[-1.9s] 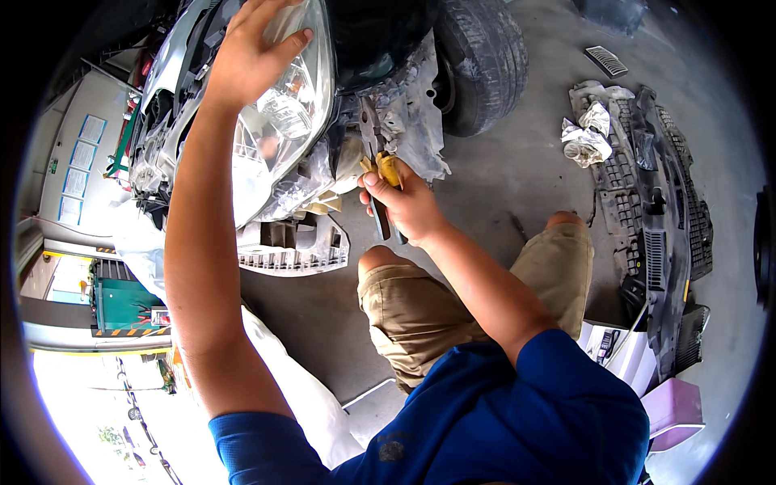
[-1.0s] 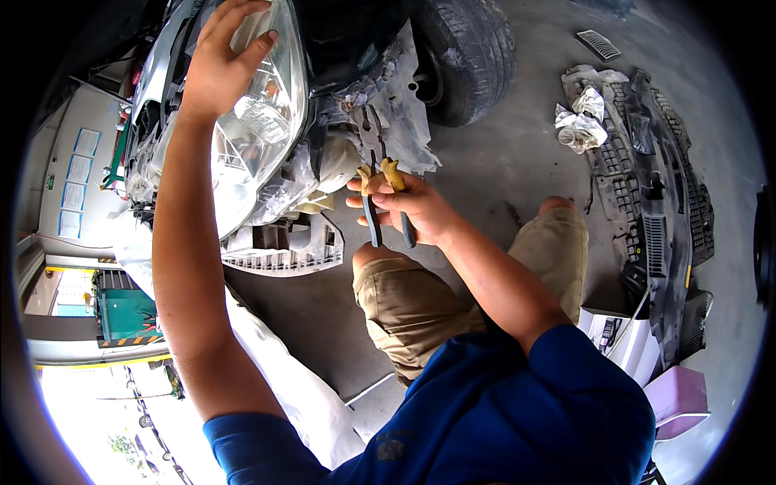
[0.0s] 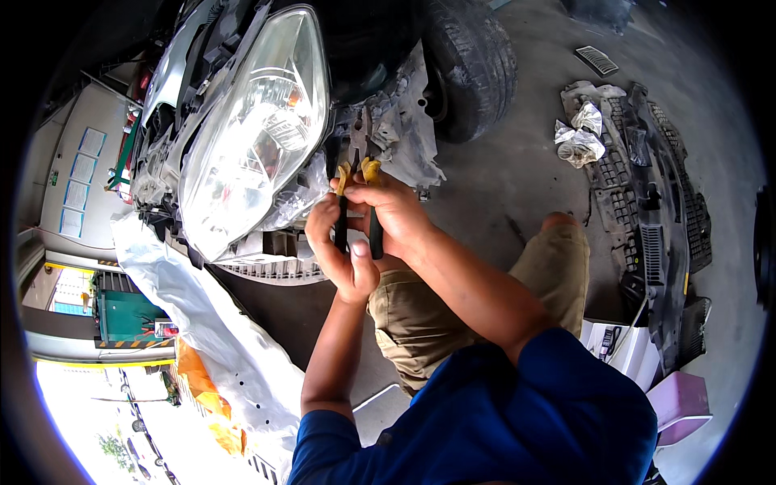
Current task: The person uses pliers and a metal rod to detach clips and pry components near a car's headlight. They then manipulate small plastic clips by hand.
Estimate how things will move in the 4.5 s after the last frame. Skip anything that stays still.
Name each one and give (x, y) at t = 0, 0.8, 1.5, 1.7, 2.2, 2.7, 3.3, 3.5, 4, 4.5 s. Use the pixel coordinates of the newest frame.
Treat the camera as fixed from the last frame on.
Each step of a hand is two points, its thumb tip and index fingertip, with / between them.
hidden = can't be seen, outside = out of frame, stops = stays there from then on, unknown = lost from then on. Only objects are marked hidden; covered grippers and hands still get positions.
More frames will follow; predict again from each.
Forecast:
pliers with yellow and dark green handles: (359, 173) (345, 174) (455, 197) (445, 234) (433, 180) (431, 130) (417, 108) (433, 108) (487, 129) (451, 219)
left hand: (359, 242)/(332, 207) (344, 225)/(295, 196) (417, 246)/(395, 206) (263, 130)/(251, 115) (245, 43)/(233, 43) (257, 43)/(243, 47) (261, 50)/(247, 39) (264, 55)/(250, 38) (265, 56)/(249, 40) (260, 60)/(244, 45)
right hand: (350, 191)/(345, 179) (322, 193)/(323, 207) (445, 224)/(426, 218) (450, 259)/(432, 240) (458, 238)/(434, 195) (468, 170)/(447, 147) (442, 127)/(466, 128) (460, 142)/(480, 142) (502, 151)/(506, 124) (471, 243)/(447, 235)

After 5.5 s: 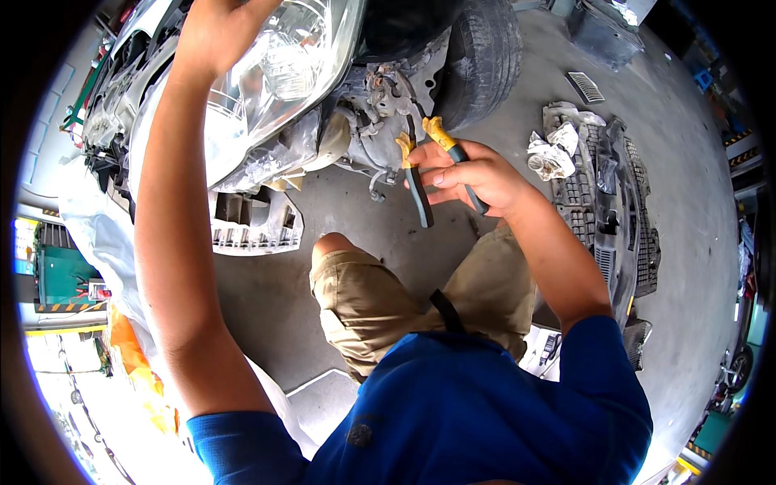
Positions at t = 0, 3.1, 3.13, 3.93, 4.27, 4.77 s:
pliers with yellow and dark green handles: (418, 139) (423, 227) (423, 227) (458, 257) (445, 257) (445, 258)
right hand: (438, 179)/(409, 160) (426, 254)/(414, 237) (427, 255)/(416, 237) (447, 267)/(445, 262) (434, 273)/(432, 267) (434, 268)/(433, 267)

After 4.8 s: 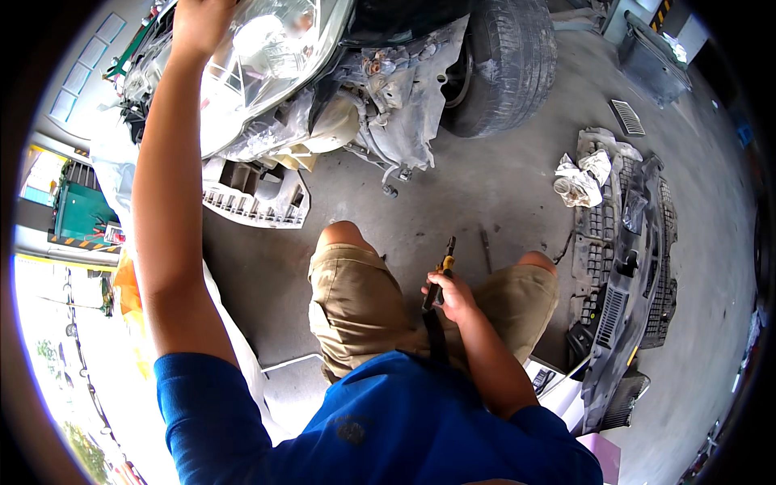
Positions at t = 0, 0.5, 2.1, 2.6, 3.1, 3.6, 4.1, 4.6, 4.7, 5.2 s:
pliers with yellow and dark green handles: (444, 269) (454, 262) (402, 301) (404, 321) (419, 332) (450, 364) (428, 353) (425, 301) (443, 302) (474, 295)
right hand: (430, 277)/(430, 276) (440, 273)/(441, 266) (385, 319)/(388, 313) (395, 330)/(394, 329) (403, 340)/(408, 336) (422, 363)/(433, 358) (396, 362)/(412, 352) (409, 333)/(413, 319) (428, 331)/(432, 318) (448, 326)/(457, 307)

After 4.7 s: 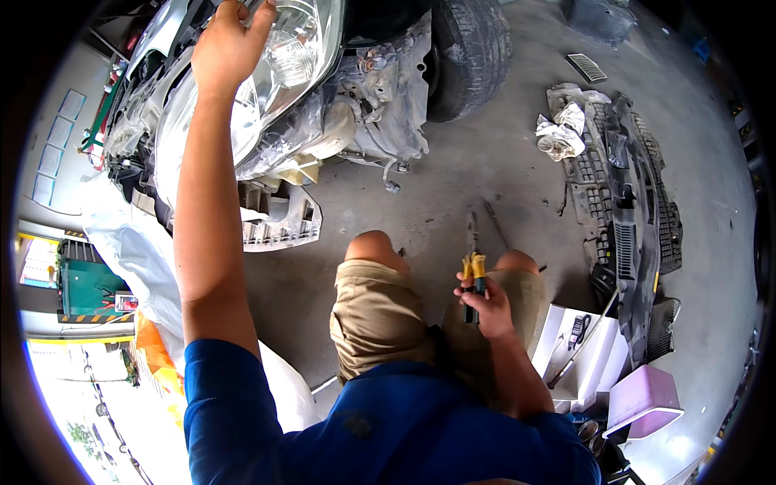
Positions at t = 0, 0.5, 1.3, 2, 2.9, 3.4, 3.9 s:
pliers with yellow and dark green handles: (473, 266) (498, 252) (404, 145) (378, 138) (385, 138) (385, 143) (374, 139)
left hand: (273, 4)/(242, 22) (259, 13)/(238, 26) (404, 168)/(412, 162) (361, 149)/(380, 139) (385, 189)/(382, 151) (375, 171)/(390, 135) (338, 160)/(389, 134)
right hand: (466, 296)/(467, 284) (483, 287)/(486, 268) (406, 195)/(400, 162) (361, 173)/(367, 154) (379, 182)/(380, 157) (371, 177)/(373, 161) (355, 167)/(372, 155)

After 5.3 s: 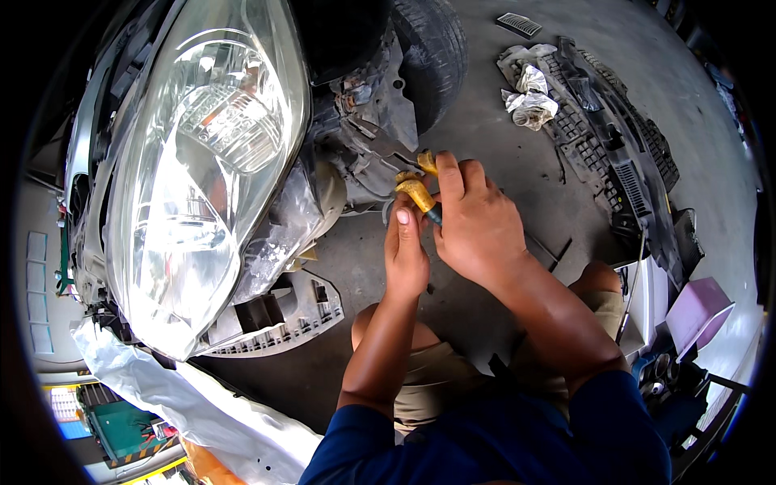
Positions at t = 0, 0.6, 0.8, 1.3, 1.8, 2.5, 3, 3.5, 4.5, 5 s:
pliers with yellow and dark green handles: (416, 177) (591, 182) (556, 193) (505, 221) (474, 218) (391, 186) (376, 194) (370, 183) (326, 178) (314, 177)
left hand: (398, 210)/(416, 178) (417, 201)/(424, 180) (417, 198)/(422, 180) (439, 185)/(450, 181) (456, 202)/(479, 198) (446, 189)/(462, 171) (430, 183)/(447, 156) (346, 227)/(388, 204) (250, 244)/(304, 187) (317, 249)/(296, 183)
right hand: (439, 219)/(445, 154) (588, 192)/(578, 173) (566, 221)/(544, 199) (507, 252)/(498, 235) (483, 278)/(462, 238) (409, 250)/(382, 203) (382, 266)/(377, 192) (322, 251)/(349, 190) (275, 210)/(313, 189) (267, 199)/(322, 183)

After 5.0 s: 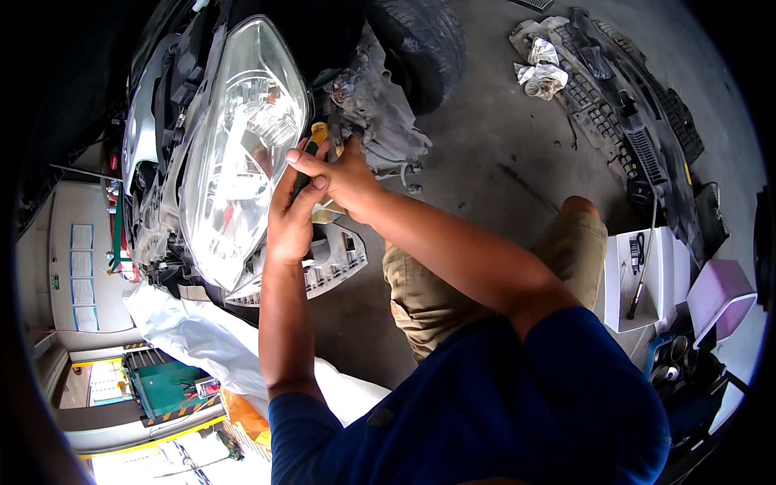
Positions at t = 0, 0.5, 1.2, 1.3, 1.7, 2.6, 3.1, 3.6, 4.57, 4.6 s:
pliers with yellow and dark green handles: (323, 142) (321, 144) (331, 148) (330, 147) (328, 154) (334, 144) (335, 142) (337, 138) stops
metal T-handle socket wrench: (529, 188) (529, 188) (529, 188) (529, 188) (530, 184) (533, 177) (509, 137) (456, 69) stops
left hand: (320, 180)/(311, 146) (271, 189)/(322, 169) (304, 164)/(355, 159) (307, 168)/(354, 159) (301, 179)/(345, 156) (307, 175)/(342, 146) (309, 172)/(343, 147) (316, 166)/(347, 145) stops
right hand: (293, 155)/(336, 148) (290, 160)/(328, 149) (293, 157)/(336, 156) (292, 160)/(336, 158) (403, 145)/(404, 140) (568, 180)/(566, 183) unknown

